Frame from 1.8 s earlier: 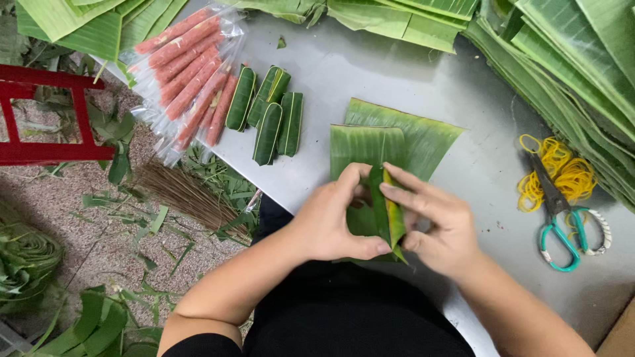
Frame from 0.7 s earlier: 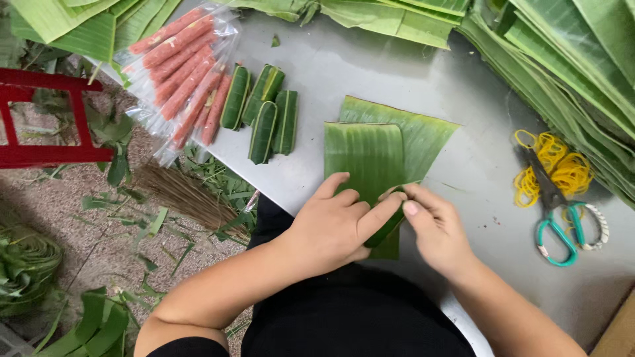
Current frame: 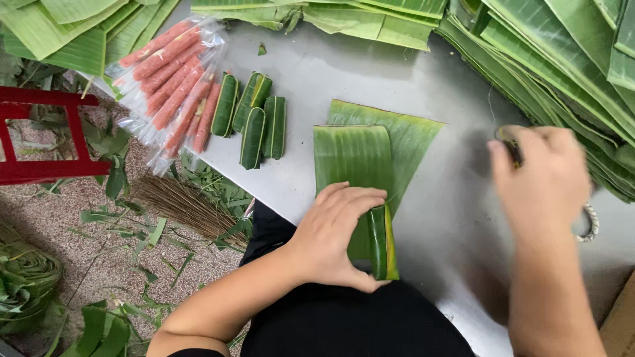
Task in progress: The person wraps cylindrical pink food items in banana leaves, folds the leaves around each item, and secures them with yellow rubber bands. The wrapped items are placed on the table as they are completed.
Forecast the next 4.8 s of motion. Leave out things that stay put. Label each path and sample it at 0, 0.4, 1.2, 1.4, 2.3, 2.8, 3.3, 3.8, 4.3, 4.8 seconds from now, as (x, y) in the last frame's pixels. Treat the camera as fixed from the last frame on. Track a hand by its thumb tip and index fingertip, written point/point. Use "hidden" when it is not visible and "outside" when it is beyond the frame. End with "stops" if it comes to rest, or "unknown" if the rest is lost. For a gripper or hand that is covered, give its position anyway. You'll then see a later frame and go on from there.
rolled banana leaf parcel: (381, 241) (365, 219) (359, 193) (300, 158) (351, 235) (228, 115) (229, 108) stops
yellow rubber band: hidden (390, 199) (358, 196) (346, 215) (377, 235) hidden hidden hidden hidden hidden
large banana leaf: hidden outside outside outside outside outside outside (484, 44) (446, 63) outside
torn banana leaf piece: hidden hidden hidden hidden hidden hidden hidden (291, 96) (284, 76) (142, 98)
left hand: (381, 280)/(379, 198) (366, 267)/(371, 172) (358, 233)/(363, 155) (323, 197)/(331, 136) (341, 280)/(364, 185) (237, 165)/(224, 109) (323, 175)/(332, 155) (295, 108)/(322, 105) (322, 113)/(339, 102) (254, 157)/(257, 111)
right hand: (486, 152)/(499, 145) (417, 200)/(415, 191) (370, 236)/(374, 229) (383, 262)/(394, 262) (388, 198)/(370, 201) (382, 35)/(395, 2) outside (426, 119)/(404, 118) (412, 136)/(403, 130) (469, 10)/(407, 37)

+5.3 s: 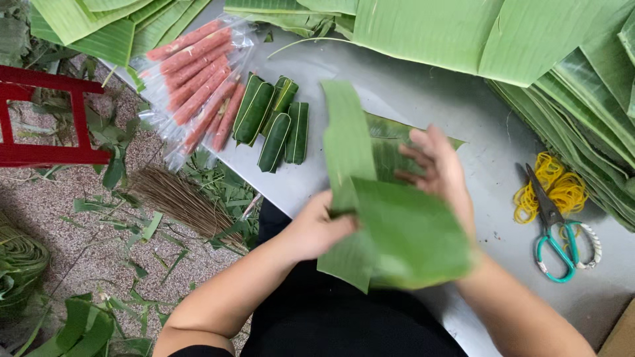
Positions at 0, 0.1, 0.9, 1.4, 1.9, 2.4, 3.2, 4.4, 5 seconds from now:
torn banana leaf piece: (382, 218) (387, 197) (360, 263) (374, 195) (378, 171) (380, 171) (379, 171) (378, 175) (379, 186)
pink sausage in plastic wrap: hidden hidden hidden hidden (216, 102) (352, 205) (375, 205) (359, 190) (363, 208)
rectangular banana leaf wrapper: (387, 164) (387, 164) (387, 164) (370, 198) (373, 179) (378, 176) (378, 176) (376, 173) (382, 167)
left hand: (357, 216)/(371, 203) (361, 244)/(378, 228) (384, 255)/(383, 248) (214, 124)/(204, 112) (225, 107)/(212, 102) (346, 209)/(353, 197) (361, 224)/(357, 204) (360, 241)/(363, 230) (343, 215)/(350, 192)
right hand: (414, 151)/(406, 142) (410, 159)/(385, 157) (377, 227)/(399, 226) (368, 244)/(354, 228) (368, 218)/(352, 202) (386, 222)/(380, 208) (387, 227)/(393, 208) (390, 205)/(383, 185) (389, 236)/(380, 215)

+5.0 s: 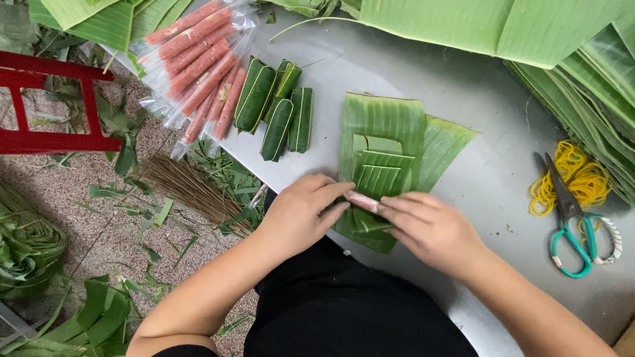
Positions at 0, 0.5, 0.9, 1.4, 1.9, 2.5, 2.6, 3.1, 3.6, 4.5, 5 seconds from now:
torn banana leaf piece: (379, 178) (372, 179) (372, 180) (373, 181) (369, 169) (365, 191) (367, 197) (365, 191) (376, 186) hidden hidden
pink sausage in plastic wrap: (363, 201) (369, 207) (364, 198) (356, 188) (349, 178) (347, 201) (348, 205) hidden hidden hidden hidden
rectangular banana leaf wrapper: (382, 159) (368, 156) (371, 165) (371, 165) (371, 165) (373, 173) (377, 176) (372, 174) (370, 181) (370, 154) (356, 188)
left hand: (342, 209)/(349, 186) (352, 248)/(368, 213) (357, 224)/(361, 211) (357, 215)/(360, 193) (351, 217)/(366, 205) (342, 232)/(354, 219) (348, 236)/(361, 223) (365, 192)/(364, 166) (366, 197)/(367, 178) (366, 166)/(355, 134) (372, 202)/(372, 175)
right hand: (391, 230)/(381, 209) (397, 229)/(377, 210) (378, 227)/(376, 207) (378, 216)/(376, 199) (386, 191)/(380, 172) (384, 210)/(377, 192) (388, 221)/(377, 202) (381, 214)/(386, 193) (382, 199)/(382, 181) (388, 169)/(386, 138) (376, 208)/(380, 166)

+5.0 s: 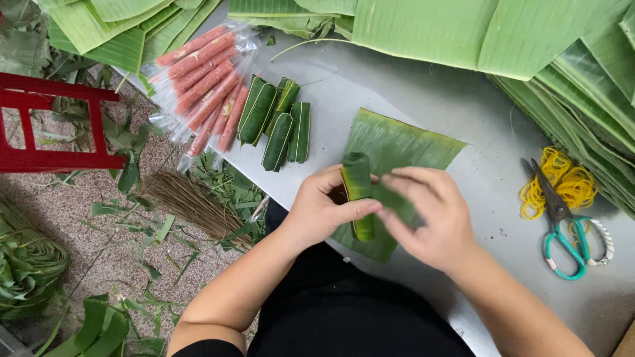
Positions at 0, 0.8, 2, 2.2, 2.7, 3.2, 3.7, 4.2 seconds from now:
rectangular banana leaf wrapper: (358, 195) (376, 210) (398, 220) (406, 240) (388, 225) (403, 229) (370, 193) (322, 163)
yellow rubber band: hidden hidden hidden hidden (582, 198) (433, 209) (377, 200) (362, 210)
left hand: (374, 208)/(373, 183) (381, 240)/(372, 191) (385, 245)/(411, 196) (403, 266)/(406, 194) (389, 259)/(385, 182) (385, 268)/(416, 187) (371, 233)/(356, 155) (338, 198)/(318, 134)
right hand: (378, 214)/(381, 174) (382, 235)/(375, 199) (423, 207)/(410, 198) (416, 202)/(402, 203) (582, 192)/(590, 194) (439, 218)/(442, 214) (393, 240)/(395, 242) (398, 264)/(385, 236)

